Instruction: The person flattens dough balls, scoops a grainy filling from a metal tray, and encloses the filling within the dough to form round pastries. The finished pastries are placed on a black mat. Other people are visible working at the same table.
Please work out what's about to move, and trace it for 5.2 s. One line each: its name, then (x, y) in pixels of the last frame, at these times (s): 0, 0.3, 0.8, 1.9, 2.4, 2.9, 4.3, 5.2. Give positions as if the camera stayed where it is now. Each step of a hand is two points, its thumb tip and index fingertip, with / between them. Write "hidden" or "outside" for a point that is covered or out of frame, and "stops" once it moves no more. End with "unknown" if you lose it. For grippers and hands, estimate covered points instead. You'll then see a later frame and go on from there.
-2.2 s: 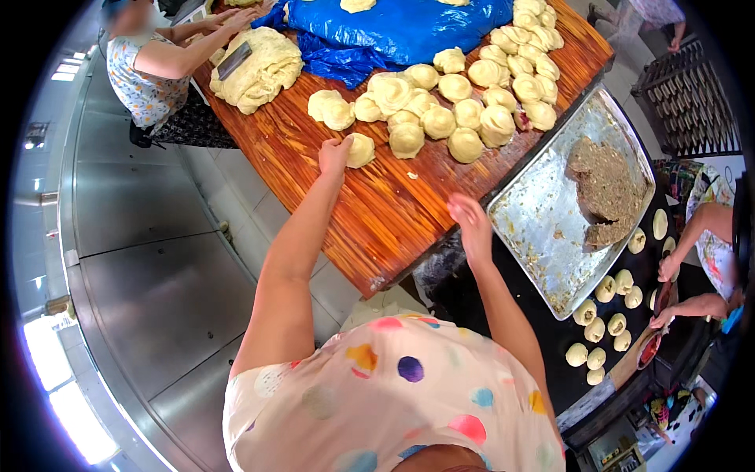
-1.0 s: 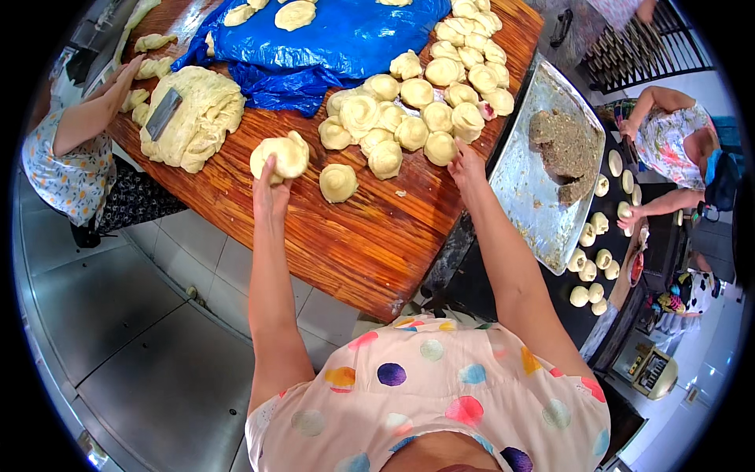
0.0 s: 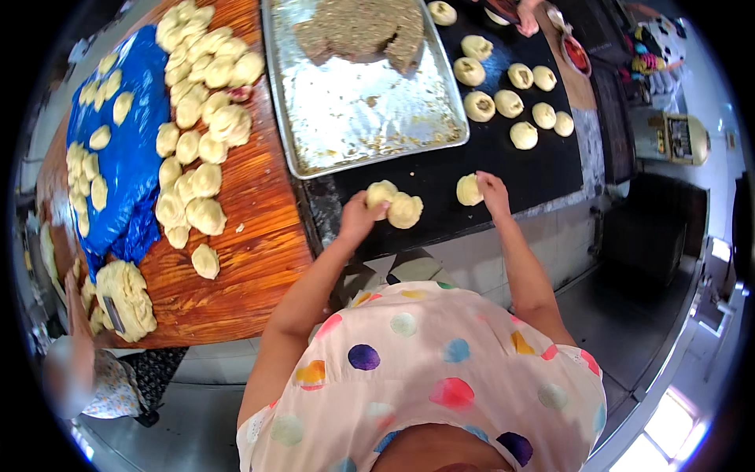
pale dough piece: (470, 190) (454, 193) (454, 195) (455, 189) (425, 195) (416, 184) (373, 134) (435, 101)
lump of grainy brown filling: hidden hidden hidden hidden hidden hidden (384, 104) (437, 101)
left hand: (386, 203)/(376, 200) (363, 200)/(348, 190) (383, 201)/(377, 193) (402, 237)/(403, 227) (402, 255)/(404, 241) (400, 169)/(414, 172) (345, 113)/(366, 106) (433, 90)/(428, 84)
right hand: (480, 177)/(479, 173) (465, 159)/(485, 153) (453, 158)/(474, 145) (465, 180)/(485, 167) (429, 190)/(435, 181) (418, 207)/(421, 191) (382, 122)/(371, 91) (450, 84)/(441, 75)

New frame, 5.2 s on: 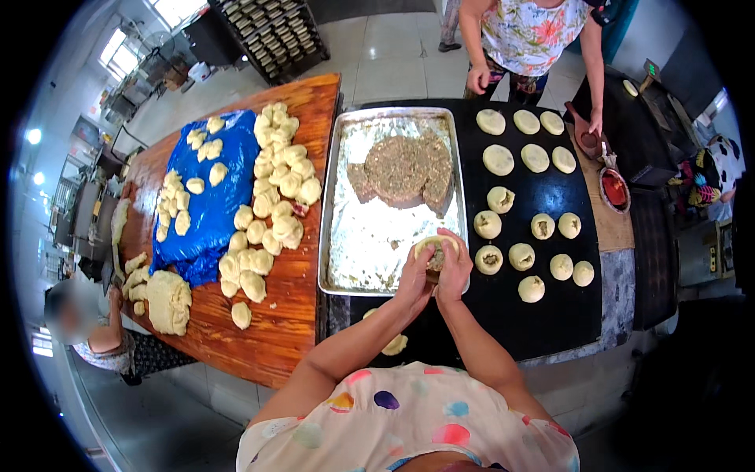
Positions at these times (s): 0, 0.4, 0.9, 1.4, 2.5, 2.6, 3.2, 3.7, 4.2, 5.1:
pale dough piece: (435, 255) (417, 255) (405, 255) (415, 237) (400, 244) (398, 248) (408, 242) (392, 245) (406, 253) (417, 263)
lump of grainy brown filling: (434, 256) (417, 253) (405, 255) (414, 234) hidden hidden (409, 237) (395, 237) (406, 251) (420, 266)
left hand: (431, 246)/(433, 239) (402, 225)/(425, 238) (391, 221)/(411, 244) (394, 216)/(415, 222) (386, 225)/(402, 228) (382, 226)/(398, 231) (376, 215)/(404, 218) (388, 203)/(411, 222) (391, 225)/(416, 219) (422, 241)/(434, 235)
right hand: (446, 242)/(443, 232) (436, 227)/(418, 230) (406, 226)/(400, 230) (437, 212)/(421, 210) (396, 229)/(396, 223) (394, 232)/(392, 225) (423, 221)/(409, 220) (379, 261)/(398, 217) (380, 270)/(408, 220) (402, 272)/(410, 231)

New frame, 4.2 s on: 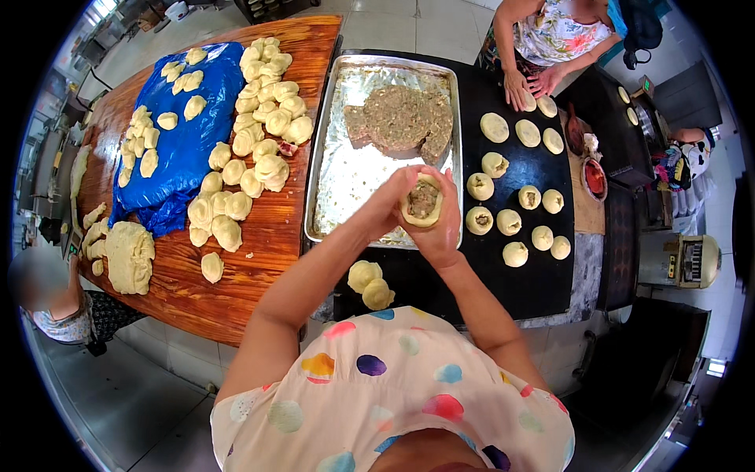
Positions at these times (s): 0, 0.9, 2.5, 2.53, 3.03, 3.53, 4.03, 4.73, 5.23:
pale dough piece: (421, 202) (430, 213) (430, 217) (424, 219) (423, 227) (424, 217) (438, 219) (537, 165) (519, 167)
lump of grainy brown filling: (421, 199) (434, 217) (448, 215) (433, 214) (427, 226) hidden hidden hidden hidden
left hand: (414, 170)/(430, 168) (440, 192)/(444, 187) (396, 171)/(437, 177) (396, 173)/(433, 179) (404, 184)/(438, 186) (425, 177)/(454, 195) (434, 189)/(445, 192) (338, 257)/(337, 257) (357, 286)/(356, 288)
right hand: (390, 218)/(429, 168) (412, 222)/(433, 179) (412, 216)/(427, 202) (406, 221)/(422, 204) (397, 223)/(408, 204) (417, 210)/(430, 180) (455, 205)/(443, 195) (550, 156)/(549, 150) (411, 278)/(416, 266)

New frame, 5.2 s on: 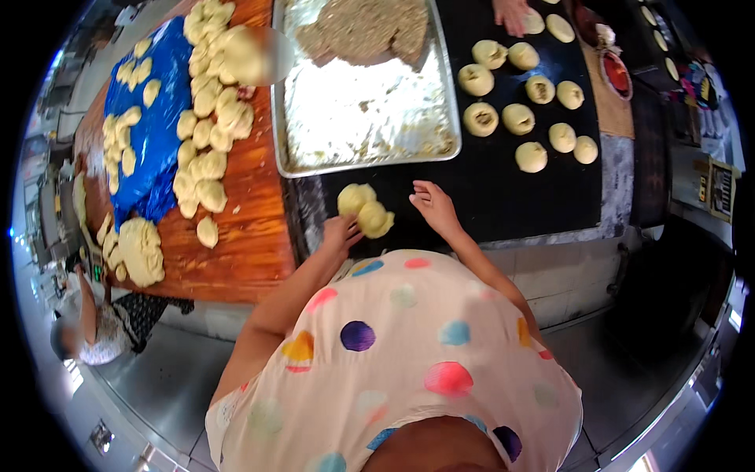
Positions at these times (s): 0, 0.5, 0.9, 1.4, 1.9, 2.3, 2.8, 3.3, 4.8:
pale dough piece: (375, 219) (377, 232) (441, 218) (434, 216) (453, 211) (443, 209) (439, 215) (443, 212) (336, 166)
left hand: (355, 215)/(355, 217) (361, 225)/(362, 223) (421, 225)/(422, 219) (420, 228)/(423, 222) (407, 233)/(410, 218) (421, 268)/(439, 236) (432, 244)/(436, 204) (428, 229)/(427, 199) (323, 154)/(334, 149)
right hand: (411, 197)/(416, 182) (377, 227)/(388, 218) (473, 204)/(481, 202) (441, 180)/(470, 169) (425, 184)/(448, 166) (456, 196)/(481, 184) (459, 183)/(482, 170) (455, 194)/(473, 179) (386, 78)/(403, 61)

